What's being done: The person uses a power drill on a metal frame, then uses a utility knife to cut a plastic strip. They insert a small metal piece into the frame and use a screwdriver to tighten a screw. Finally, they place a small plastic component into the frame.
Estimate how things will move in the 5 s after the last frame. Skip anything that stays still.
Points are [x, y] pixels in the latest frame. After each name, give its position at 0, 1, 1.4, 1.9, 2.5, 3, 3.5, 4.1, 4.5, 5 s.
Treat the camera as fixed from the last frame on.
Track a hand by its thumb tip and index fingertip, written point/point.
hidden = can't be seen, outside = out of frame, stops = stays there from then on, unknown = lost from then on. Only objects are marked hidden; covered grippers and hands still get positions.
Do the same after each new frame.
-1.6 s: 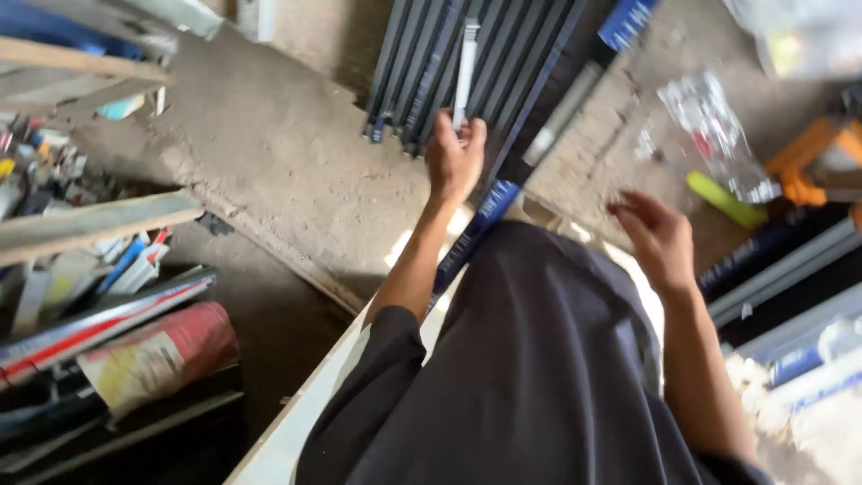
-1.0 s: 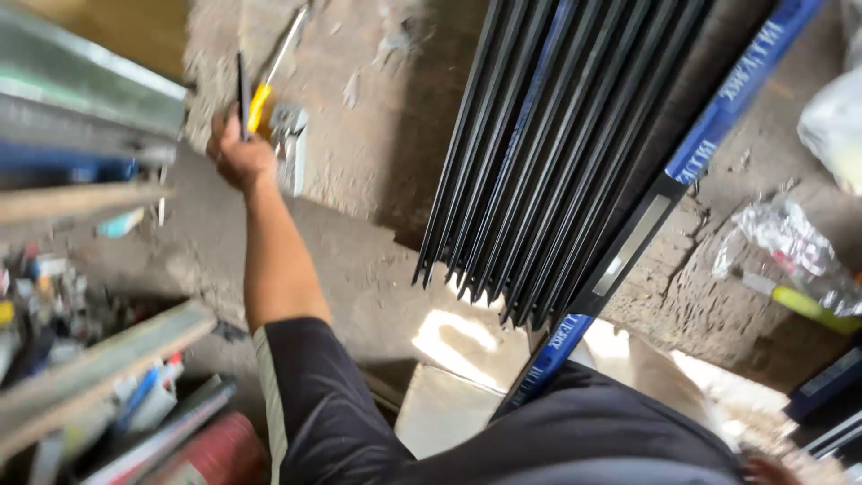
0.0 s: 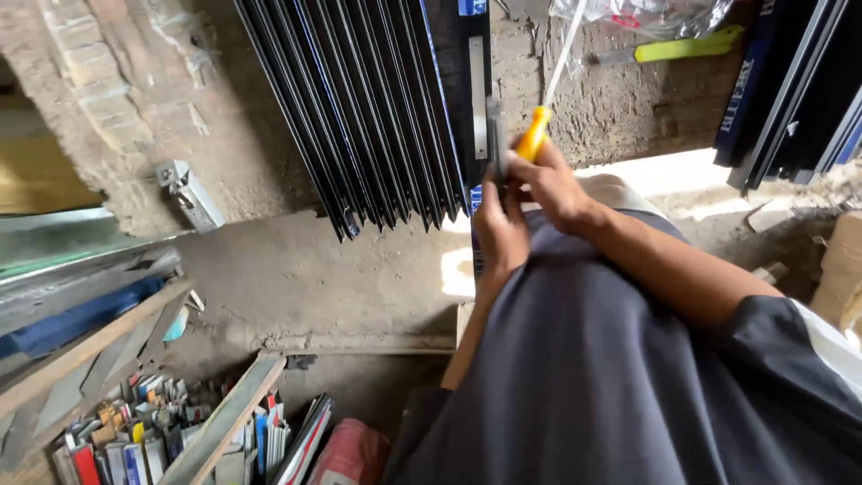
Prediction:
yellow-handled screwdriver: [544, 108] [688, 127] [711, 191] [735, 201] [743, 208] [734, 216] [728, 231] [700, 218] [700, 195] [729, 190]
slim dark window latch: [496, 145] [499, 103] [576, 69] [640, 51] [654, 43] [653, 61] [687, 72] [671, 60] [664, 43] [659, 40]
left hand: [505, 176]/[495, 158] [491, 112]/[502, 119] [591, 80]/[603, 61] [637, 58]/[672, 37] [647, 55]/[683, 42] [643, 73]/[684, 69] [684, 100]/[688, 107] [676, 87]/[658, 105] [660, 61]/[656, 88] [650, 59]/[658, 86]
right hand: [509, 154]/[511, 144] [689, 178]/[692, 160] [754, 229]/[739, 194] [788, 246]/[779, 209] [791, 250]/[779, 218] [785, 255]/[769, 223] [793, 270]/[722, 245] [723, 264]/[707, 216] [738, 227]/[734, 195] [767, 231]/[783, 196]

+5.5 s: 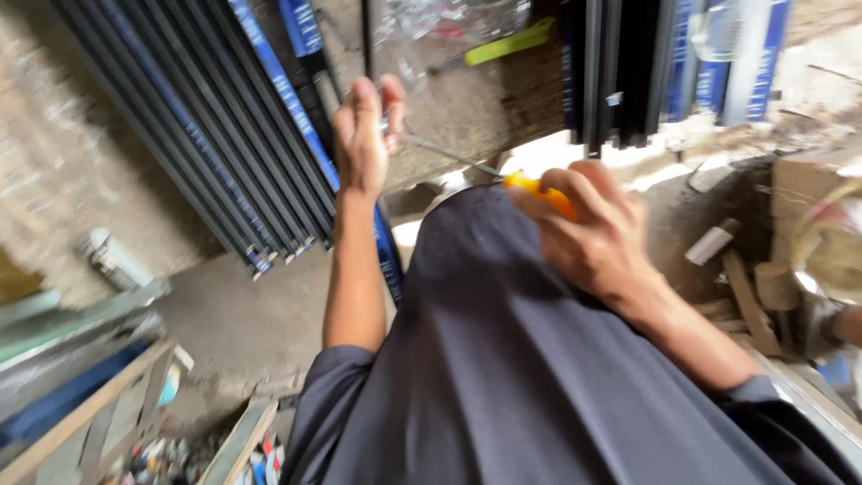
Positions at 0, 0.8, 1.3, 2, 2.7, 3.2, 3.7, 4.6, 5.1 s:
yellow-handled screwdriver: [498, 174] [500, 184] [528, 185] [503, 176] [500, 176] [492, 181] [500, 170] [510, 132] [518, 143]
slim dark window latch: [369, 54] [373, 26] [407, 29] [366, 59] [358, 67] [350, 67] [359, 66] [359, 74] [367, 97]
left hand: [364, 84]/[399, 105] [381, 90]/[383, 41] [406, 94]/[421, 96] [376, 119]/[364, 75] [369, 127]/[356, 84] [361, 126]/[345, 84] [367, 123]/[355, 82] [378, 107]/[383, 74] [384, 129]/[389, 104]
right hand: [533, 200]/[522, 177] [535, 218]/[524, 201] [566, 197]/[571, 181] [540, 209]/[541, 162] [540, 206]/[536, 162] [529, 213]/[529, 164] [542, 175]/[528, 170] [534, 157]/[533, 140] [552, 160]/[541, 145]

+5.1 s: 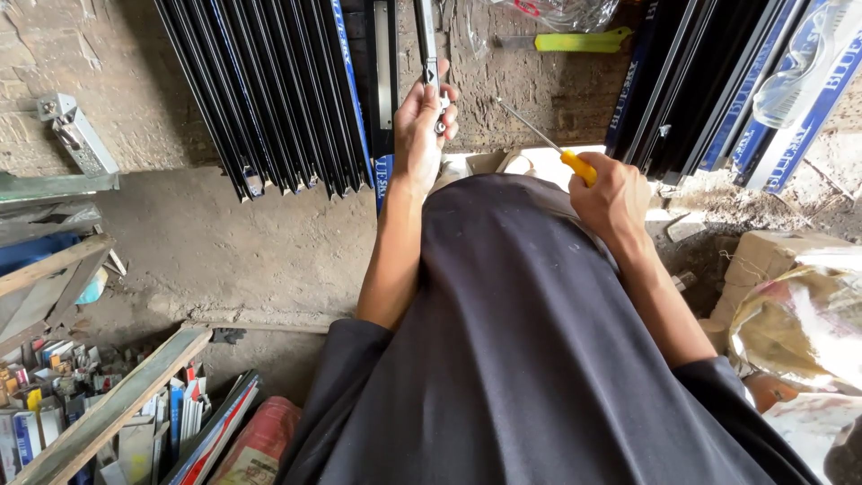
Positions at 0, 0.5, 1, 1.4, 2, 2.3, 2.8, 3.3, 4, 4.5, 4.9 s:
yellow-handled screwdriver: [558, 150] [559, 132] [545, 50] [556, 42] [614, 51] [614, 57] [583, 88] [568, 92] [575, 100] [541, 116] [600, 153]
slim dark window latch: [428, 51] [434, 54] [477, 61] [480, 64] [467, 58] [462, 63] [448, 85] [432, 74] [485, 79] [486, 73] [460, 56]
left hand: [437, 91]/[446, 67] [443, 92]/[461, 68] [481, 99]/[501, 71] [473, 98]/[496, 68] [496, 114]/[489, 62] [503, 124]/[488, 83] [499, 126]/[482, 92] [494, 125]/[476, 80] [484, 116]/[511, 94] [481, 110]/[504, 120] [452, 88]/[470, 55]
right hand: [586, 177]/[579, 159] [567, 167]/[569, 159] [493, 108]/[530, 89] [497, 104]/[534, 85] [517, 100]/[573, 85] [511, 103]/[571, 91] [502, 113]/[552, 115] [501, 120]/[533, 117] [500, 118]/[535, 122] [500, 136]/[521, 115] [586, 186]/[603, 154]

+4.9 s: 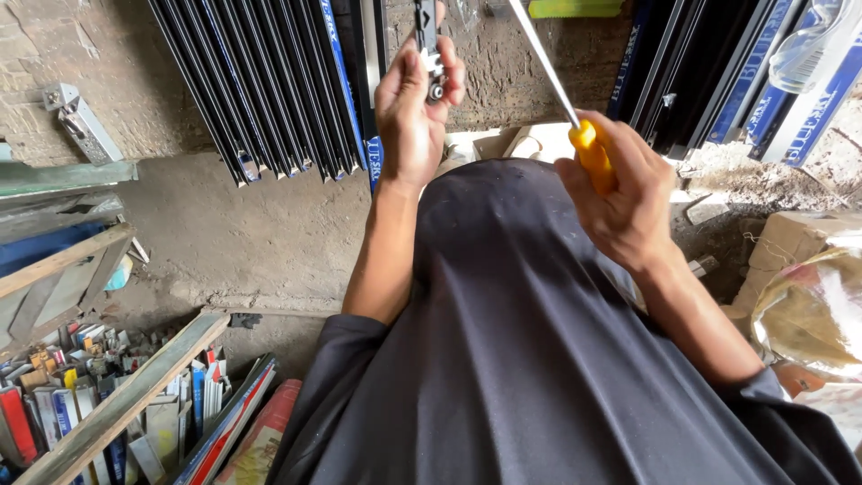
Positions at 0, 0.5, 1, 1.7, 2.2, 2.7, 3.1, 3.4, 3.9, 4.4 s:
yellow-handled screwdriver: [575, 123] [554, 158] [567, 144] [564, 118] [551, 121] [557, 123] [550, 122] [550, 124] [555, 115] [547, 119]
slim dark window latch: [427, 24] [437, 5] [455, 10] [433, 28] [426, 31] [467, 38] [464, 42] [449, 38] [432, 26] [419, 31]
left hand: [420, 59]/[440, 23] [431, 42]/[445, 68] [437, 45]/outside [423, 67]/[431, 29] [413, 67]/[423, 31] [451, 83]/[470, 91] [451, 85]/[472, 73] [437, 81]/[454, 78] [420, 58]/[429, 16] [411, 70]/[420, 27]
right hand: [561, 158]/[578, 123] [565, 195]/[575, 159] [615, 182]/[600, 159] [651, 129]/[635, 122] [637, 131]/[616, 125] [644, 137]/[627, 126] [630, 137]/[616, 131] [643, 131]/[621, 127] [635, 147]/[612, 125] [624, 150]/[608, 130]

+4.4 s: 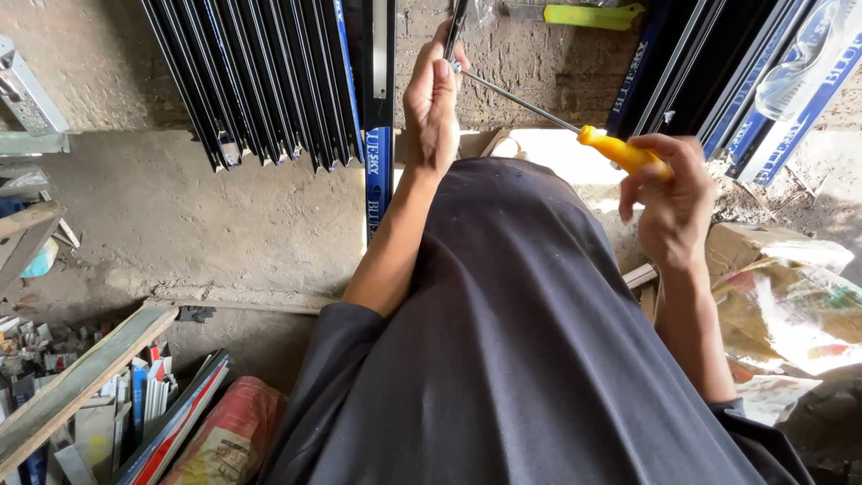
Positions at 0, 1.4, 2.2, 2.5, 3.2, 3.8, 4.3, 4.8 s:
yellow-handled screwdriver: [572, 129] [569, 129] [575, 129] [573, 126] [565, 135] [521, 171] [483, 243] [457, 250]
slim dark window latch: [455, 27] [443, 35] [453, 35] [450, 33] [446, 34] [425, 34] [180, 50] [122, 81]
left hand: [443, 66]/[455, 23] [437, 69]/[443, 25] [438, 73]/[451, 30] [433, 72]/[445, 28] [430, 75]/[441, 32] [401, 46]/[439, 41] [193, 79]/[264, 62] [133, 130]/[228, 115]
right hand: [647, 167]/[634, 147] [647, 179]/[634, 151] [658, 150]/[635, 138] [652, 152]/[636, 134] [650, 157]/[624, 151] [539, 209]/[544, 176] [508, 272]/[507, 223] [482, 279]/[460, 230]

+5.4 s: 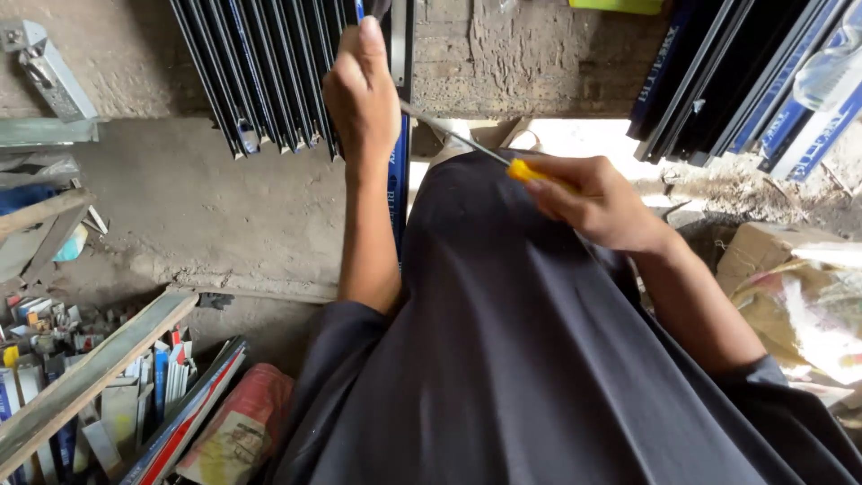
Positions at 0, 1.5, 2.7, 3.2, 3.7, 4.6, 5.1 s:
yellow-handled screwdriver: [504, 162] [599, 7] stops
slim dark window latch: [376, 11] [566, 97] [420, 100] [419, 95] [416, 89] [416, 95] [420, 95]
black slotted aluminium frame profile with blue tape: [400, 38] [394, 37] [396, 108] [402, 96] [407, 90] stops
left hand: [356, 32]/[381, 63] [405, 107]/[374, 67] [421, 175]/[402, 160] [412, 156]/[400, 163] [415, 140]/[405, 157] [419, 150]/[405, 154] [421, 151]/[407, 154]
right hand: [532, 179]/[511, 177] [567, 131]/[573, 104] [418, 41]/[412, 69] [408, 68]/[420, 26] [410, 50]/outside [417, 72]/[417, 74] [414, 72]/[414, 70]

